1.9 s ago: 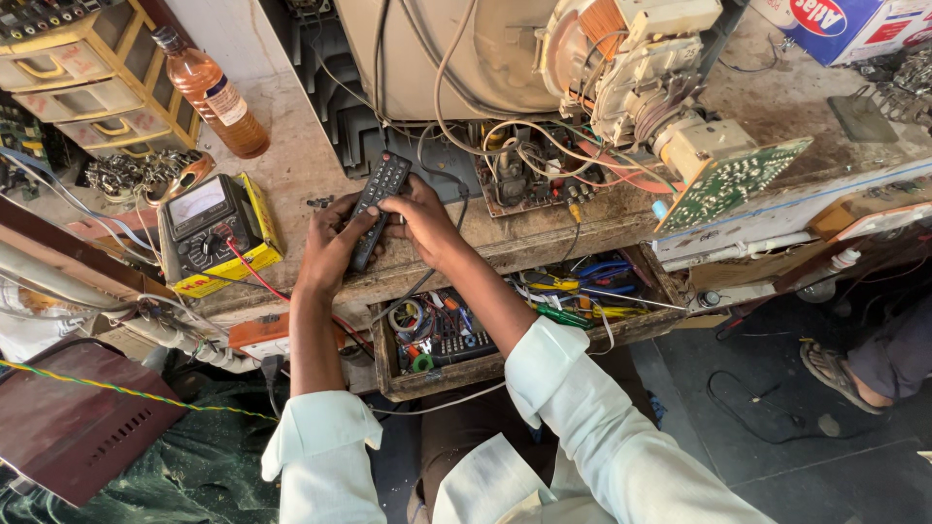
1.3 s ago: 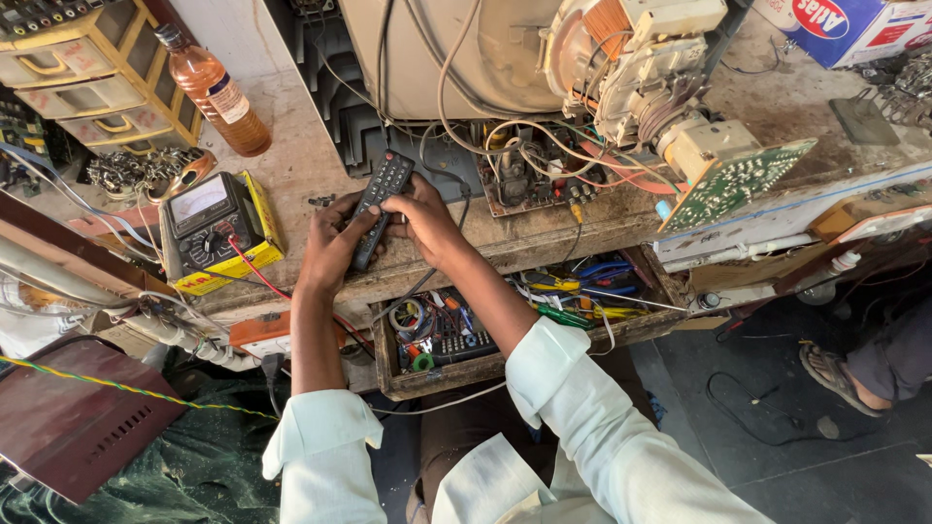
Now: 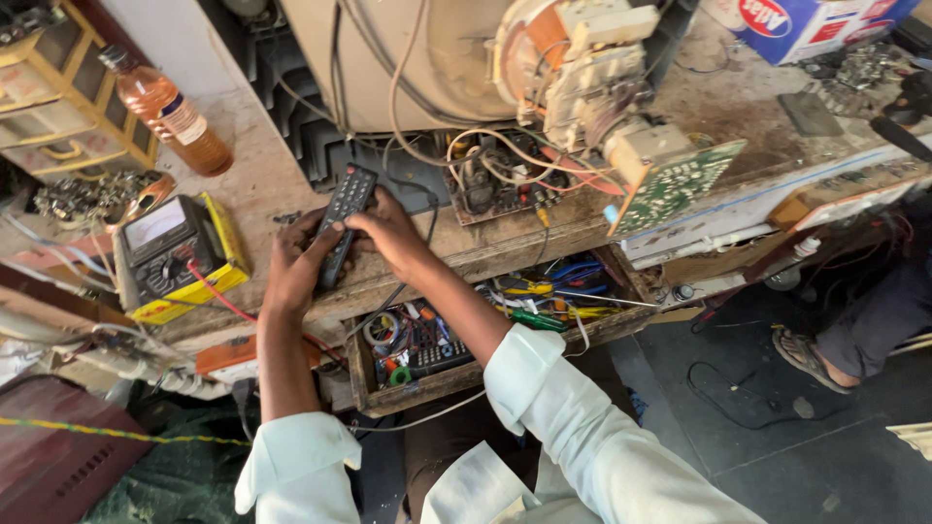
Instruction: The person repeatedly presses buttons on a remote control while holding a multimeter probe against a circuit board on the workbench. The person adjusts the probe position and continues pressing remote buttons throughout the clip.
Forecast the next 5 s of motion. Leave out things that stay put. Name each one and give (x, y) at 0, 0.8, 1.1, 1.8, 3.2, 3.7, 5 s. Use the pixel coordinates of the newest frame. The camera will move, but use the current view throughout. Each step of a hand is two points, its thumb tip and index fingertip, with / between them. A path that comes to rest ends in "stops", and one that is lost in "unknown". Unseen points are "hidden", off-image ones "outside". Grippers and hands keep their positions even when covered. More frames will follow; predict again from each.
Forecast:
left hand: (340, 227)/(345, 215) (339, 224)/(347, 213) (337, 225)/(345, 211) (340, 224)/(349, 214) (319, 221)/(338, 212) (319, 216)/(338, 213) (327, 219)/(334, 204)
right hand: (349, 219)/(350, 187) (349, 220)/(351, 190) (351, 221)/(353, 189) (352, 221)/(353, 192) (351, 219)/(354, 193) (352, 219)/(355, 190) (350, 191)/(351, 187)

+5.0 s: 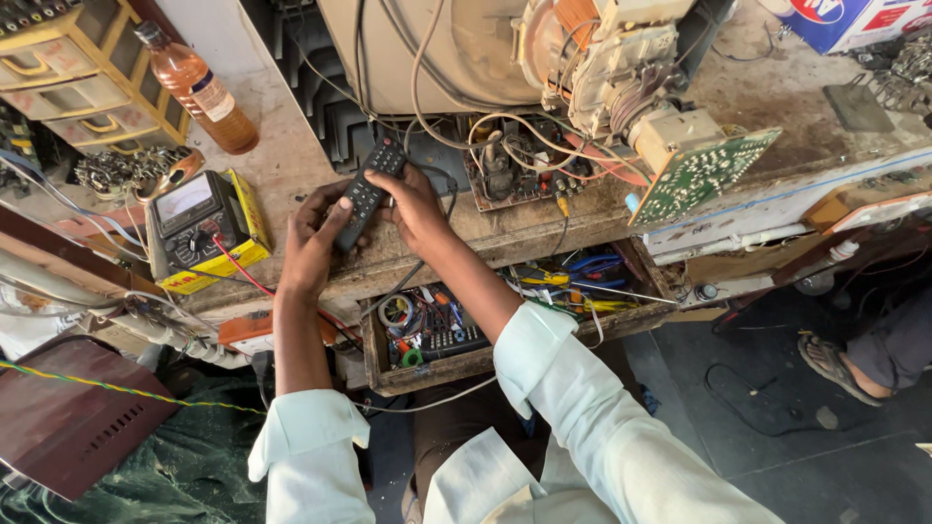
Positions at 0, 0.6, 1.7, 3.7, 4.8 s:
left hand: (347, 200)/(354, 186) (345, 197)/(356, 189) (318, 188)/(307, 183) outside (366, 201)/(351, 196)

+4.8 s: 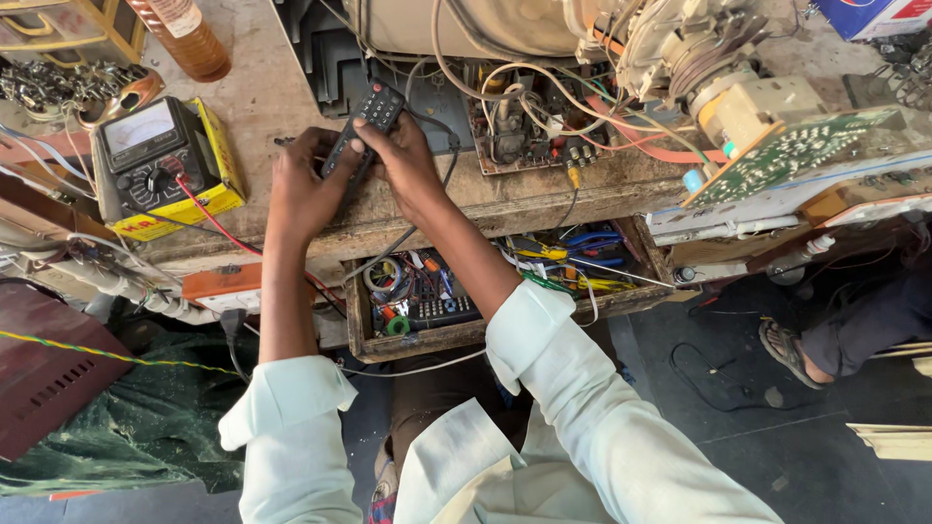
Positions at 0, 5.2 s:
black remote control with red power button: (361, 143) (330, 163)
left hand: (356, 150)/(340, 143) (339, 183)/(312, 137)
right hand: (360, 124)/(364, 113) (536, 308)/(522, 296)

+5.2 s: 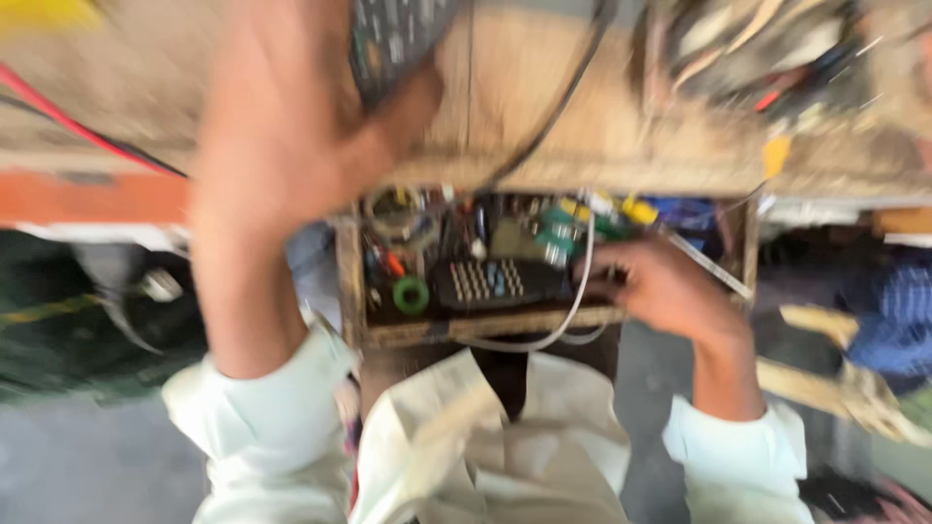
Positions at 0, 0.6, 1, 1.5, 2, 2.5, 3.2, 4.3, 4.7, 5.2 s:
black remote control with red power button: (396, 36) outside outside stops
thin yellow-handled screwdriver probe: hidden hidden hidden hidden (680, 285) (656, 203) (638, 206) (643, 195) stops
left hand: (400, 85)/outside (439, 75)/outside (434, 71)/outside (430, 72)/outside (431, 79)/outside (432, 73)/outside (432, 78)/outside (431, 74)/outside stops
right hand: (592, 295)/(577, 273) (584, 286)/(582, 270) (700, 309)/(692, 286) (619, 294)/(615, 281) (689, 273)/(661, 279) (654, 216)/(627, 184) (644, 214)/(614, 198) (649, 198)/(628, 199) stops

